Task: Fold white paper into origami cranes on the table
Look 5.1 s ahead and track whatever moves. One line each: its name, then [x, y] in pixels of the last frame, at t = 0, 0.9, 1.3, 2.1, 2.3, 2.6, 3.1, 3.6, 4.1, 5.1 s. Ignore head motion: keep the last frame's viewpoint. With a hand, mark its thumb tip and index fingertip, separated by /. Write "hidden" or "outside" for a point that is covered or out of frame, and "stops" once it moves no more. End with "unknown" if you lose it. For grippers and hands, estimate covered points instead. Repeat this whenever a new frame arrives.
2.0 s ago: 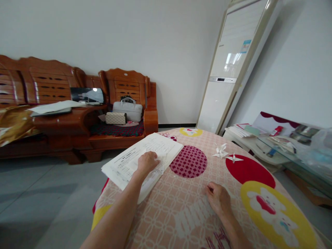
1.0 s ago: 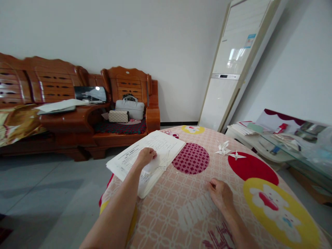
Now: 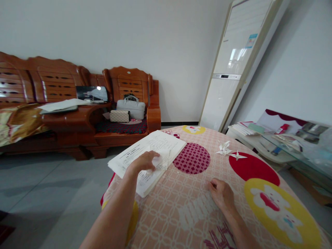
small white paper sheet with printed text: [156, 163] [158, 160] [158, 161] [158, 160] [158, 160] [158, 160] [151, 167] [152, 165] [195, 180] [202, 177]
left hand: [151, 169]/[159, 157] [153, 163]/[157, 157] [155, 163]/[157, 157] [156, 163]/[157, 156] [155, 162]/[157, 156] [154, 160]/[156, 155] [151, 157]/[155, 153] [151, 155]/[154, 151] [188, 175]/[195, 171] [205, 197]/[208, 185]
right hand: [210, 182]/[212, 191] [209, 182]/[211, 190] [209, 182]/[211, 190] [209, 182]/[212, 191] [209, 182]/[211, 191] [209, 182]/[212, 191] [209, 182]/[212, 191] [209, 182]/[211, 190] [213, 174]/[207, 178] [217, 183]/[216, 182]

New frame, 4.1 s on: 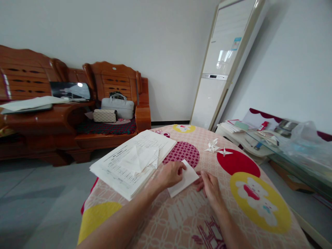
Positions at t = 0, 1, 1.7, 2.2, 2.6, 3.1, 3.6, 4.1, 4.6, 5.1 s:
small white paper sheet with printed text: [185, 178] [192, 175] [198, 173] [194, 176] [196, 183] [197, 177] [194, 180] [192, 184] stops
left hand: [177, 174]/[185, 170] [194, 195]/[197, 182] [191, 175]/[191, 181] [185, 166]/[186, 168] [189, 200]/[195, 175] [188, 186]/[192, 189] [185, 185]/[181, 188] [179, 187]/[176, 188] [180, 180]/[178, 181] [180, 179]/[177, 180]
right hand: [202, 172]/[196, 176] [205, 180]/[204, 179] [207, 178]/[205, 171] [209, 173]/[208, 178] [206, 177]/[207, 181] [210, 177]/[209, 175] [204, 190]/[200, 184] [202, 193]/[206, 200] [201, 185]/[203, 191] [201, 185]/[202, 190]

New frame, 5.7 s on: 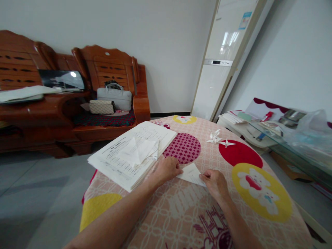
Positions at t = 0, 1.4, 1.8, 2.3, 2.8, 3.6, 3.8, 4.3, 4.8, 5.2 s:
left hand: [180, 171]/[177, 171] [188, 180]/[197, 178] [192, 187]/[204, 186] [194, 189]/[207, 187] [195, 190]/[211, 189] [195, 191]/[207, 187] [194, 190]/[207, 185] [192, 188]/[206, 183] stops
right hand: [201, 175]/[203, 181] [205, 179]/[205, 181] [210, 185]/[209, 184] [211, 187]/[209, 185] [213, 184]/[210, 185] [213, 186]/[211, 187] [212, 186]/[213, 189] stops

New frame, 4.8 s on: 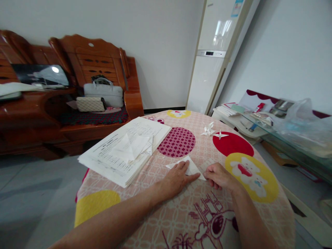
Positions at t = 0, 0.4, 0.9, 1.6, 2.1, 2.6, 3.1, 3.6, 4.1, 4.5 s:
small white paper sheet with printed text: [190, 167] [190, 167] [190, 167] [190, 167] [184, 163] [182, 165] stops
left hand: [187, 180]/[200, 174] [188, 179]/[200, 174] [187, 180]/[200, 173] [187, 181]/[200, 173] [189, 180]/[200, 173] [182, 188]/[191, 176] [182, 189]/[191, 175] [181, 188]/[186, 176] [180, 190]/[186, 176] [180, 192]/[186, 176]
right hand: [206, 175]/[208, 180] [205, 177]/[207, 180] [205, 177]/[206, 180] [210, 179]/[209, 180] [194, 164]/[186, 158] [191, 168]/[184, 166] [191, 169]/[184, 169] stops

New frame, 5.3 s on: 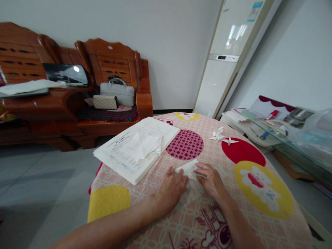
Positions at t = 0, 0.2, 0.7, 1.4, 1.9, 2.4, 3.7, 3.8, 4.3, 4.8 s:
small white paper sheet with printed text: [189, 169] [189, 169] [199, 173] [196, 170] [196, 172] [195, 172] [194, 183] [193, 184] [189, 184] [187, 184]
left hand: [183, 186]/[187, 178] [178, 182]/[178, 180] [193, 176]/[198, 176] [190, 177]/[197, 171] [175, 171]/[189, 167] [175, 171]/[190, 163] [196, 173]/[195, 174] [196, 171]/[193, 173] [195, 169]/[189, 173] [193, 168]/[190, 172]
right hand: [198, 176]/[193, 172] [200, 176]/[194, 173] [207, 172]/[202, 168] [201, 182]/[201, 181] [221, 187]/[220, 186] [204, 176]/[203, 171] [200, 174]/[202, 180] [198, 175]/[200, 181] [195, 174]/[193, 176] [196, 174]/[191, 166]

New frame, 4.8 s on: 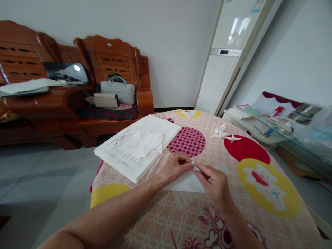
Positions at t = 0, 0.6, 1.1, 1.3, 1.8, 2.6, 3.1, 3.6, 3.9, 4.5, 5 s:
small white paper sheet with printed text: [189, 182] [188, 182] [188, 182] [187, 181] [193, 184] [198, 190] [198, 190] [195, 187] [190, 186] [191, 189] [189, 189]
right hand: [198, 172]/[193, 164] [199, 172]/[191, 164] [199, 173]/[190, 165] [199, 173]/[191, 165] [200, 171]/[194, 169] [199, 173]/[199, 179] [199, 175]/[198, 178] [198, 172]/[196, 173] stops

